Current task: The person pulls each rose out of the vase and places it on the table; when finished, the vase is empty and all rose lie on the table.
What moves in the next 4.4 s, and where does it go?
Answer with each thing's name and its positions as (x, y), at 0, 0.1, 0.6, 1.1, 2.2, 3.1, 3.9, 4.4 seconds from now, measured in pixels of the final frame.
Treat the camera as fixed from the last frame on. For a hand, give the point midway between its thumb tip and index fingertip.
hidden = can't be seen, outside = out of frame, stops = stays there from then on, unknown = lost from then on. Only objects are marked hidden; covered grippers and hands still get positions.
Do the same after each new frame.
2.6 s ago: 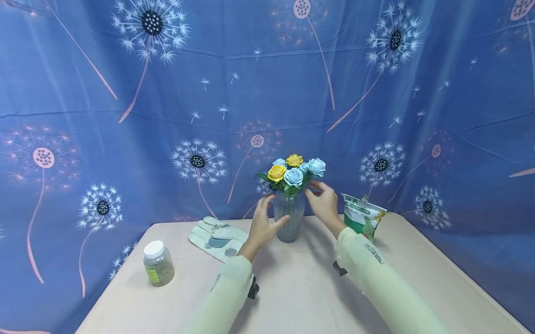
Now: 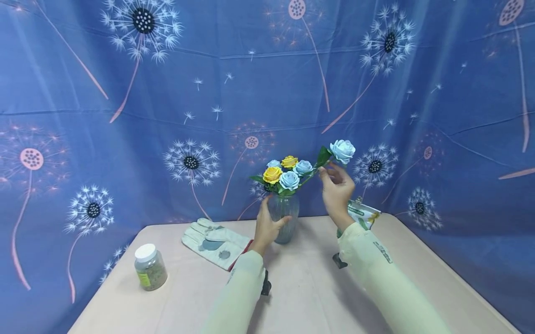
light blue rose: (342, 151) (344, 149) (354, 144) (384, 141) (353, 210) (359, 236) (345, 243) (340, 244)
right hand: (330, 165) (331, 164) (338, 156) (361, 156) (371, 237) (377, 263) (365, 268) (362, 269)

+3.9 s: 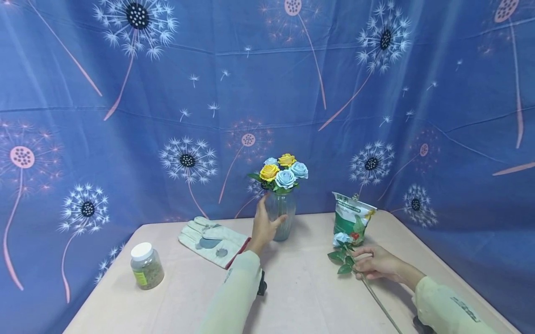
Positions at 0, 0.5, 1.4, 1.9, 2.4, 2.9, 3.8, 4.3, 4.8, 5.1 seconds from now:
light blue rose: (286, 179) (286, 179) (286, 179) (286, 179) (286, 179) (286, 179) (286, 179) (284, 177) (290, 169) (291, 166)
right hand: (362, 264) (359, 265) (361, 251) (328, 226) (309, 208) (296, 197) (287, 192) (287, 189) (291, 180) (293, 179)

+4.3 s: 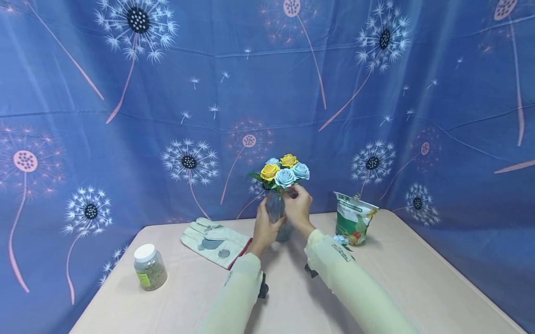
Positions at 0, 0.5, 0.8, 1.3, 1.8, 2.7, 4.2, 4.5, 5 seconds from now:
light blue rose: (285, 177) (291, 169) (292, 166) (298, 158) (313, 147) (316, 138) (328, 160) (328, 162) (321, 162)
right hand: (288, 189) (292, 180) (294, 179) (298, 170) (311, 159) (316, 165) (308, 180) (308, 183) (307, 187)

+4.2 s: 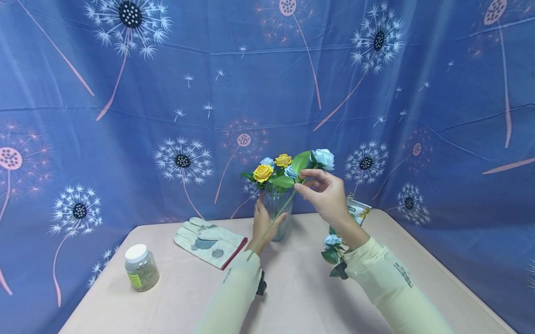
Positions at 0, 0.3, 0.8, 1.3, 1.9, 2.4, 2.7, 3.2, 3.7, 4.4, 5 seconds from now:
light blue rose: (323, 160) (323, 162) (316, 162) (315, 157) (298, 154) (288, 157) (296, 156) (311, 163) (324, 177) (317, 201) (316, 219)
right hand: (303, 180) (303, 183) (302, 186) (307, 182) (309, 188) (305, 195) (304, 198) (307, 207) (320, 216) (327, 243) (333, 252)

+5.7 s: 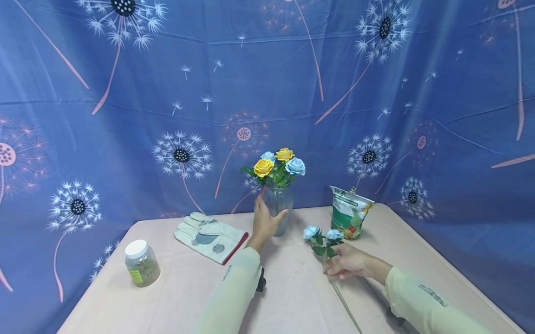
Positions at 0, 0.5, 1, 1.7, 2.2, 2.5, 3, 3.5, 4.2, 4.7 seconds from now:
light blue rose: (311, 232) (308, 236) (306, 236) (300, 239) stops
right hand: (332, 268) (331, 271) (328, 270) (329, 274) (331, 256) (324, 240) (307, 212) (297, 188) (296, 180) (296, 178)

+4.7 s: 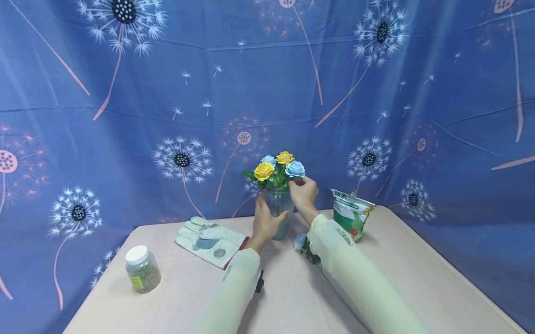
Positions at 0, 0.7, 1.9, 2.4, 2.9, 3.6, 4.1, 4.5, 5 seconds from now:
light blue rose: (295, 169) (304, 160) (312, 150) (329, 138) (342, 123) (341, 113) (309, 123) (298, 138) (298, 164)
right hand: (296, 181) (303, 168) (306, 167) (322, 152) (325, 143) (336, 140) (320, 159) (314, 174) (312, 193)

